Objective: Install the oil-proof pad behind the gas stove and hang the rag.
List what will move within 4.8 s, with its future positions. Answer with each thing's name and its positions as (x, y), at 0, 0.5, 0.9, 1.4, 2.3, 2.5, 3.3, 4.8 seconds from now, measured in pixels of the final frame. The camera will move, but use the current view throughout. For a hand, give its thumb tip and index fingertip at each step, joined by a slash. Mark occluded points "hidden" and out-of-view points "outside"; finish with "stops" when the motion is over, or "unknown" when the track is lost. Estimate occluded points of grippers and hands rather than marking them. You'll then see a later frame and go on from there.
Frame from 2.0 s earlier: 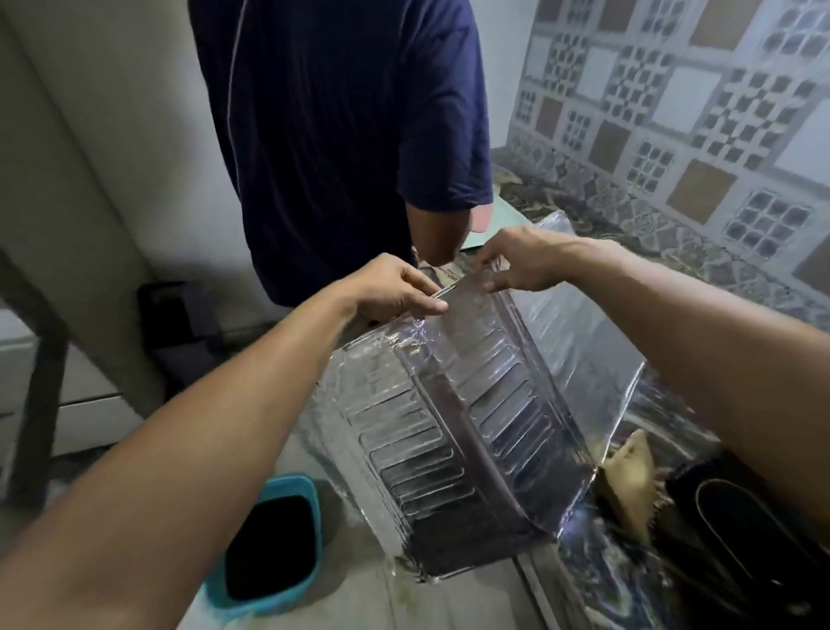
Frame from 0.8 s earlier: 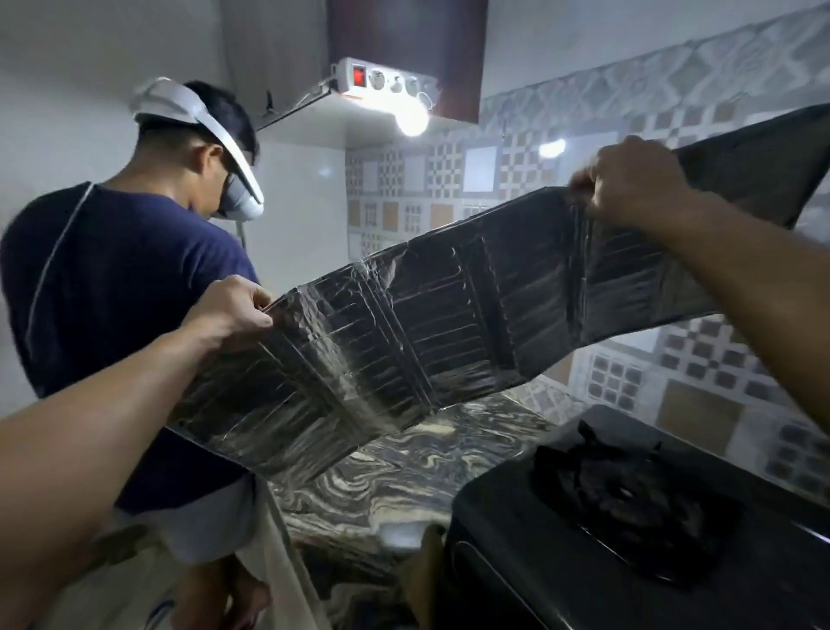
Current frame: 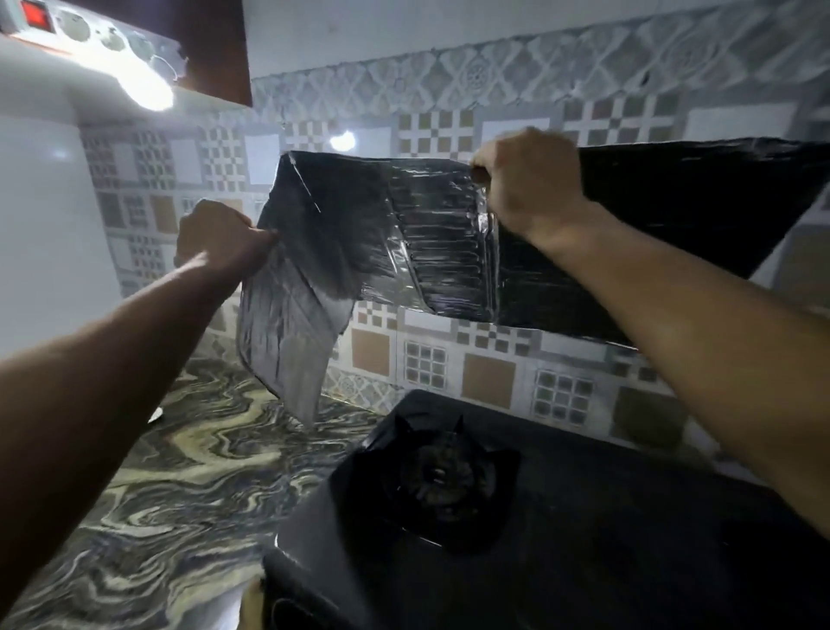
folding foil oil-proof pad: (480, 240) (498, 293) (510, 332) (500, 331) (502, 347) (500, 346) (464, 360) (342, 408)
tan rag: (252, 607) (252, 607) (252, 607) (252, 607) (252, 607) (252, 607) (252, 607) outside
left hand: (287, 226)/(266, 247) (350, 306)/(361, 298) (374, 333)/(384, 334) (372, 330)/(383, 334) (389, 347)/(386, 367) (400, 341)/(392, 369) (340, 342)/(332, 369) (245, 605)/(232, 629)
right hand: (491, 157)/(481, 173) (545, 226)/(534, 237) (566, 306)/(562, 302) (566, 305)/(564, 309) (545, 342)/(546, 345) (544, 342)/(549, 344) (490, 342)/(496, 325) (275, 571)/(287, 535)

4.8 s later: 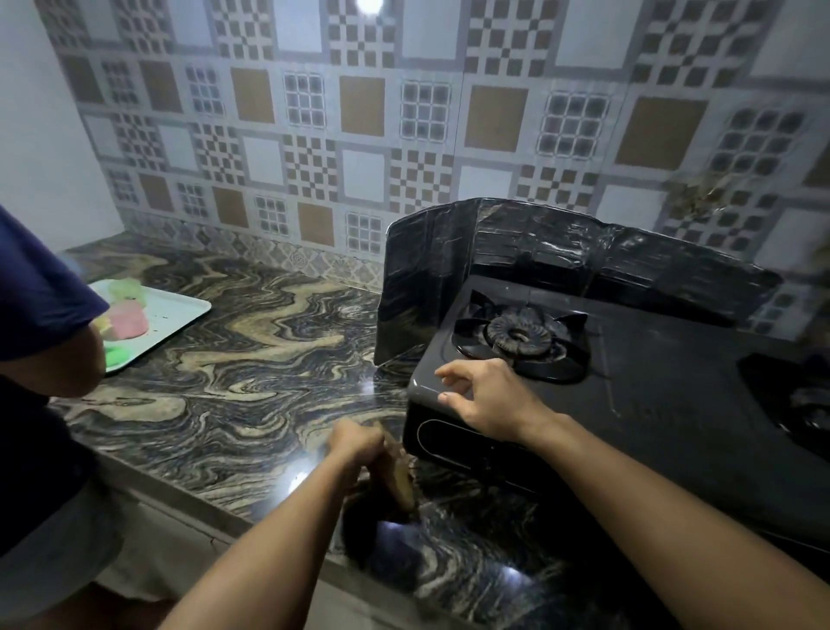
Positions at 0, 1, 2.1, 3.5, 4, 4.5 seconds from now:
tan rag: (393, 474) (341, 362) (384, 372) (432, 384) (551, 355) (735, 281)
left hand: (387, 432)/(380, 449) (340, 301)/(343, 305) (382, 316)/(383, 304) (414, 342)/(411, 329) (525, 295)/(514, 297) (692, 234)/(701, 217)
right hand: (440, 396)/(436, 374) (360, 400)/(361, 357) (410, 340)/(410, 330) (446, 284)/(444, 283) (568, 247)/(580, 231) (762, 224)/(779, 210)

